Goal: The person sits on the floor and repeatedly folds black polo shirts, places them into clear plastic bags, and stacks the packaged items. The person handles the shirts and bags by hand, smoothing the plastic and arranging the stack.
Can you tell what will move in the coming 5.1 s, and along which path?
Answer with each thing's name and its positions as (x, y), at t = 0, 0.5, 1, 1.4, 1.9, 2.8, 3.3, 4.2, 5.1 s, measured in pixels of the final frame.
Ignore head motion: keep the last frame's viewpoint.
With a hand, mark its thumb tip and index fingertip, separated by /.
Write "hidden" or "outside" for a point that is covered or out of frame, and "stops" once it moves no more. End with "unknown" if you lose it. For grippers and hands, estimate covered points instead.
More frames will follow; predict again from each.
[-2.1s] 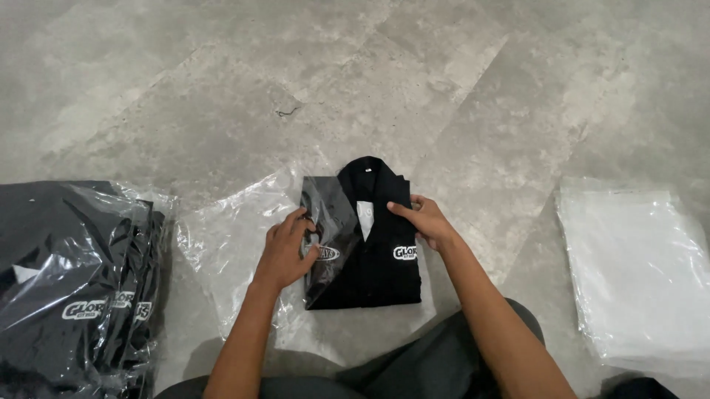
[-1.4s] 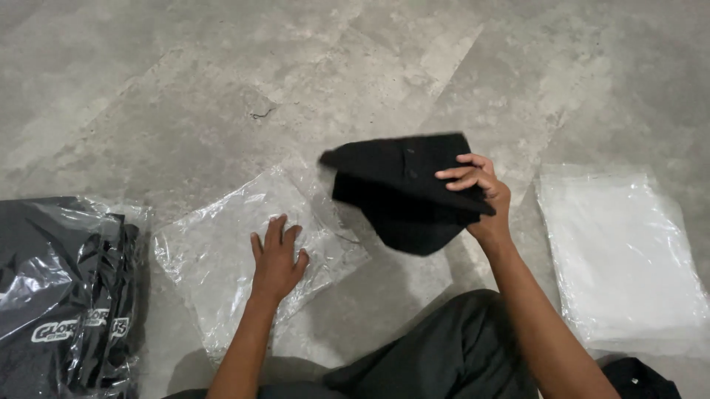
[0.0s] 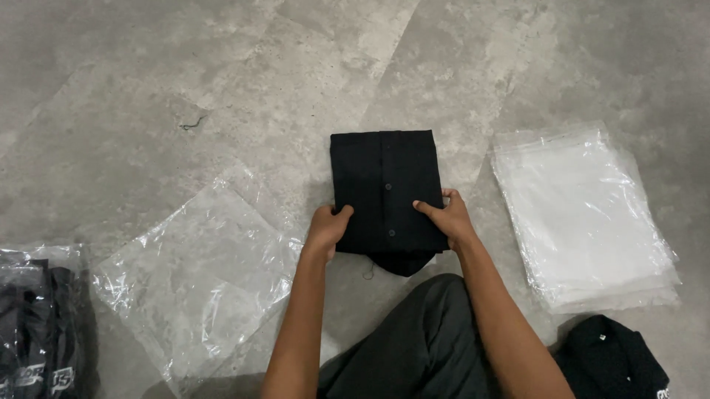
black folded polo shirt: (386, 197) (392, 202) (398, 215) (398, 215) (393, 217) (324, 259) (297, 287) (288, 294) (299, 273)
clear plastic bag: (202, 277) (202, 277) (202, 277) (209, 277) (228, 216) (209, 209) (195, 212) (166, 219) (132, 244)
left hand: (361, 201)/(343, 205) (386, 228)/(373, 204) (388, 250)/(396, 241) (276, 261)/(247, 247) (260, 261)/(262, 236) (253, 245)/(248, 248) (217, 232)/(214, 232) (203, 243)/(208, 244) (228, 253)/(226, 250)
right hand: (413, 202)/(435, 195) (383, 203)/(409, 178) (384, 233)/(414, 192) (385, 235)/(432, 191) (375, 237)/(425, 190) (329, 292)/(332, 210) (331, 309)/(298, 251) (315, 326)/(293, 261) (294, 302)/(297, 238)

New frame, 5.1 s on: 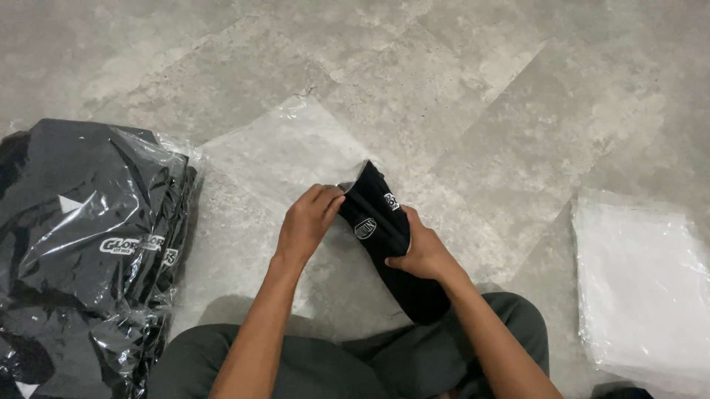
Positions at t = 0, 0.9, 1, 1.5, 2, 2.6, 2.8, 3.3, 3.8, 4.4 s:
black folded polo shirt: (390, 238) (388, 223) (378, 215) (360, 212) (352, 205) (306, 168) (306, 166) (314, 169) (307, 163) (382, 181)
clear plastic bag: (286, 161) (338, 163) (326, 158) (315, 179) (308, 173) (300, 172) (300, 170) (314, 170) (308, 166) (381, 187)
left hand: (344, 198)/(341, 195) (378, 221)/(378, 218) (379, 225)/(379, 223) (370, 261)/(325, 261) (349, 250)/(338, 244) (348, 247)/(336, 243) (348, 246)/(336, 242) (352, 248)/(341, 245) (350, 246)/(339, 243) (368, 268)/(361, 257)
right hand: (381, 261)/(396, 209) (380, 243)/(404, 215) (367, 235)/(394, 210) (366, 232)/(382, 208) (358, 222)/(373, 211) (313, 188)/(329, 153) (303, 186)/(328, 137) (309, 195)/(317, 157) (295, 220)/(296, 163) (349, 212)/(375, 171)

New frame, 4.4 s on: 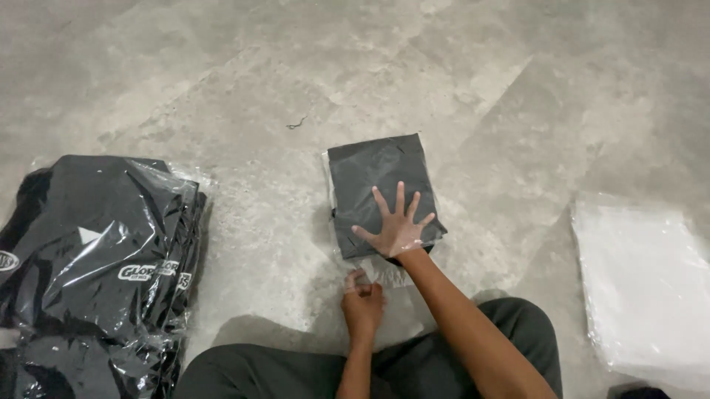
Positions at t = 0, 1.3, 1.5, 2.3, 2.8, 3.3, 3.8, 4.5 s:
left hand: (374, 284)/(367, 273) (331, 284)/(327, 279) (350, 282)/(326, 261) (343, 282)/(350, 282) (319, 304)/(344, 281) (330, 303)/(326, 300) (335, 279)/(334, 282) (337, 272)/(330, 274)
right hand: (353, 230)/(376, 188) (436, 286)/(431, 259) (462, 272)/(457, 262) (432, 266)/(430, 267) (458, 283)/(436, 274) (452, 280)/(450, 278) (456, 272)/(458, 273) (454, 263)/(459, 265)

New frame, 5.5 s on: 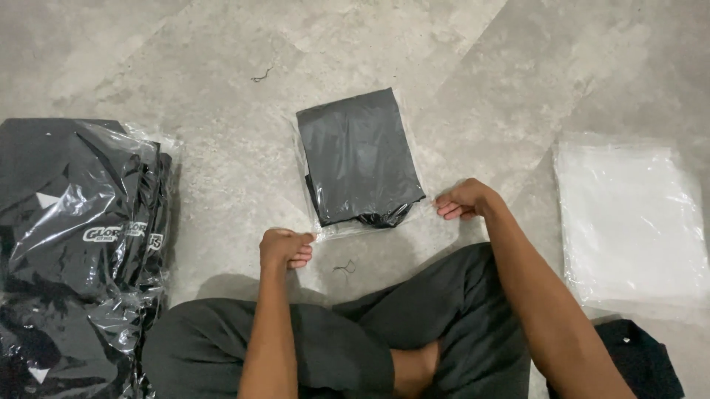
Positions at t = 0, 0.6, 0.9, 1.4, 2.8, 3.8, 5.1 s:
black folded polo shirt: (359, 158) (355, 159) (355, 156) (355, 152) (354, 153) (357, 157) (370, 190)
clear plastic bag: (359, 163) (355, 160) (355, 158) (355, 155) (355, 156) (357, 160) (368, 193)
left hand: (313, 237)/(306, 243) (360, 220)/(355, 192) (377, 213)/(370, 172) (378, 216)/(370, 174) (378, 219)/(369, 173) (391, 216)/(402, 219) (316, 183)/(323, 156)
right hand: (435, 206)/(438, 208) (388, 221)/(384, 184) (372, 218)/(363, 173) (372, 217)/(363, 173) (372, 213)/(364, 173) (383, 116)/(407, 102) (425, 218)/(413, 222)

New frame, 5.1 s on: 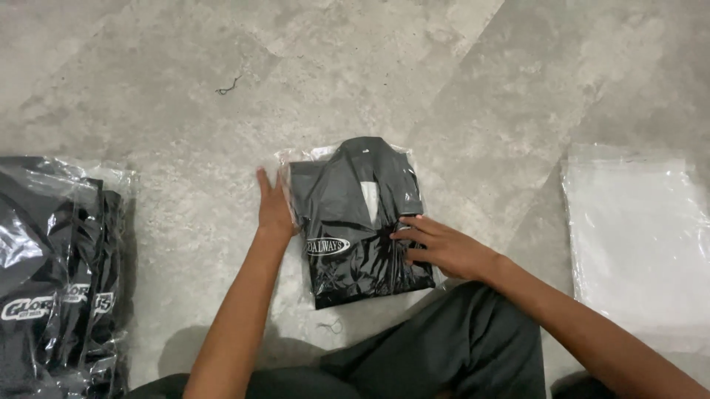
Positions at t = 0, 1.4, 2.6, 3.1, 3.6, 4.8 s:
black folded polo shirt: (362, 225) (362, 228) (358, 260) (260, 262) outside outside
clear plastic bag: (359, 225) (359, 227) (358, 259) (258, 259) outside outside
left hand: (299, 212)/(306, 180) (358, 224)/(350, 190) (308, 263)/(300, 253) (199, 249)/(192, 240) outside outside
right hand: (424, 254)/(411, 260) (361, 221)/(358, 187) (396, 243)/(400, 235) (316, 231)/(318, 224) outside/(4, 366) outside

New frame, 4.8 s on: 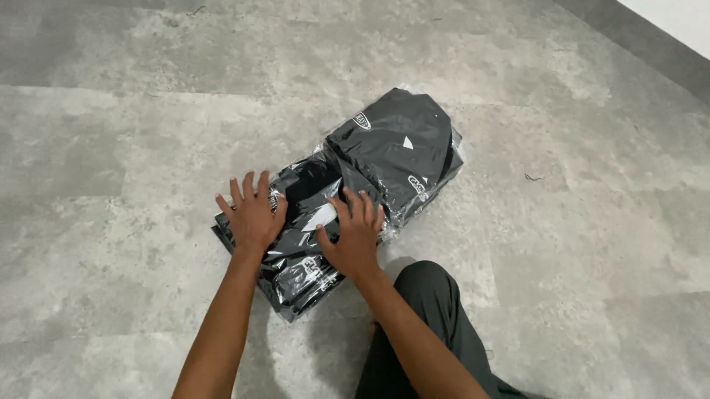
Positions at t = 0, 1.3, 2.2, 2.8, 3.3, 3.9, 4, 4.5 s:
black folded polo shirt: (308, 227) (311, 232) (347, 238) hidden hidden hidden hidden hidden
clear plastic bag: (308, 227) (311, 232) (347, 238) hidden hidden hidden hidden hidden
left hand: (280, 196)/(266, 174) (299, 214)/(286, 186) (569, 295)/(579, 267) outside outside outside outside outside
right hand: (320, 225)/(329, 199) (335, 240)/(332, 204) (599, 351)/(614, 323) outside outside outside outside outside

